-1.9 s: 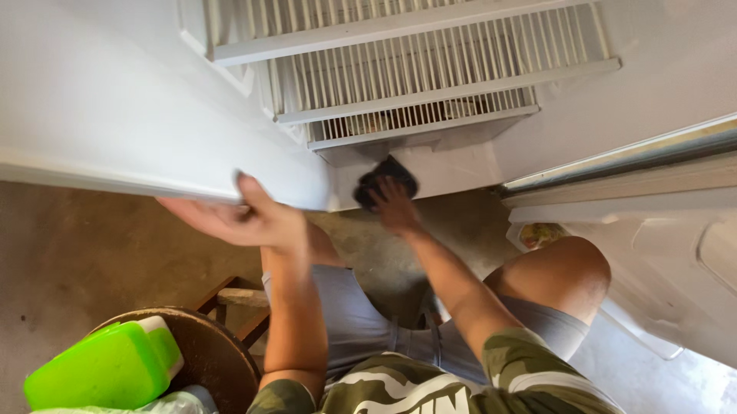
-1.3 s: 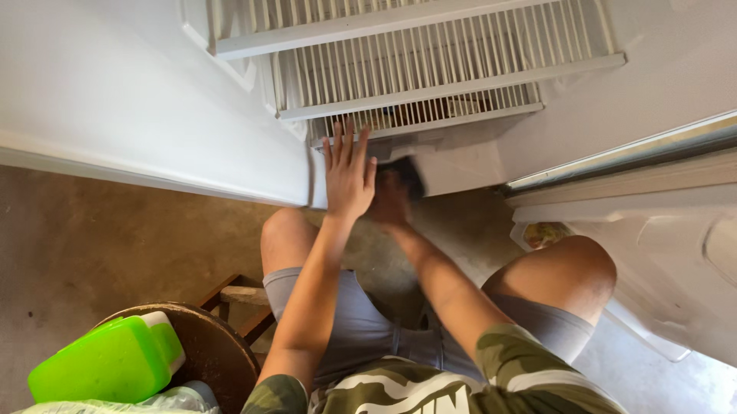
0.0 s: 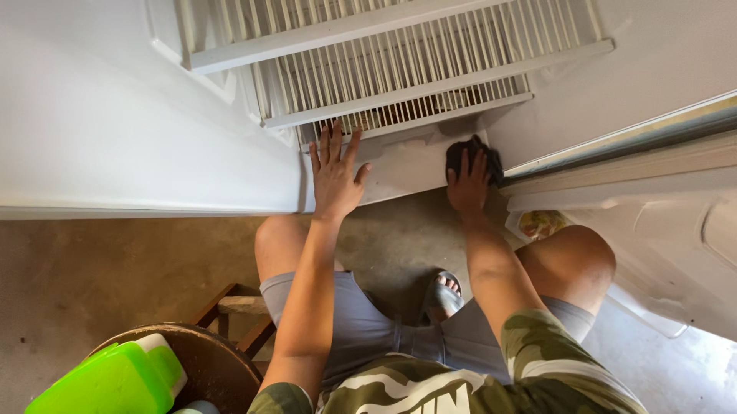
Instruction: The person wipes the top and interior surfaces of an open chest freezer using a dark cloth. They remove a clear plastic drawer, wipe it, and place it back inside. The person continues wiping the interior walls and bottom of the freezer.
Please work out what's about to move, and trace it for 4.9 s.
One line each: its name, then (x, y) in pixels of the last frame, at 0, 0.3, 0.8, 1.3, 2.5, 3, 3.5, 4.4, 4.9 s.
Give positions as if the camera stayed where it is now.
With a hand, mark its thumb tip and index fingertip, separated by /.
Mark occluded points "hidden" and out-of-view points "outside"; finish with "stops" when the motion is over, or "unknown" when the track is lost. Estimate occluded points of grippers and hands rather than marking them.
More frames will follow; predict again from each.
dark cloth: (474, 159) (398, 175) (464, 162) (370, 186) (413, 178) (420, 174) (357, 189) (469, 168) (430, 176)
left hand: (369, 163)/(358, 127) (365, 158)/(358, 126) (354, 144)/(357, 127) (358, 144)/(359, 128) (351, 143)/(353, 129) (351, 141)/(353, 126) (350, 138)/(352, 123) (422, 180)/(416, 182) (396, 170)/(393, 161)
right hand: (445, 169)/(461, 149) (378, 200)/(379, 176) (441, 167)/(456, 149) (359, 212)/(343, 191) (412, 200)/(393, 184) (408, 201)/(395, 181) (378, 168)/(364, 170) (510, 166)/(496, 141) (485, 162)/(494, 150)

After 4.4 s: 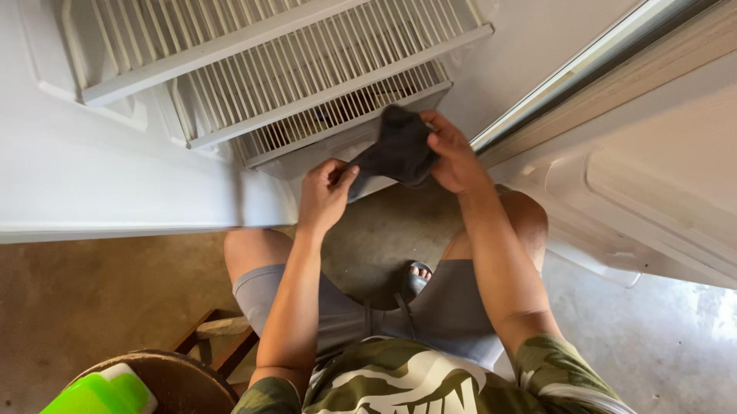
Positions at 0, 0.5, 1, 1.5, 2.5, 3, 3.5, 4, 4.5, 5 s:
dark cloth: (397, 149) (367, 164) (368, 150) (371, 167) (397, 173) (488, 32) (491, 89) (621, 17) (486, 87) (480, 86)
left hand: (357, 168)/(354, 172) (332, 164)/(328, 157) (297, 152)/(297, 148) (309, 150)/(312, 175) (383, 177)/(386, 166) (495, 77)/(468, 31) (503, 110)/(499, 86) (613, 11)/outside (507, 112)/(499, 90) (500, 116)/(493, 97)
right hand: (430, 140)/(418, 120) (418, 142)/(423, 130) (429, 120)/(427, 115) (412, 131)/(416, 145) (408, 155)/(408, 144) (406, 146)/(407, 129) (375, 189)/(378, 157) (362, 198)/(362, 173) (396, 193)/(398, 182) (474, 177)/(458, 173)

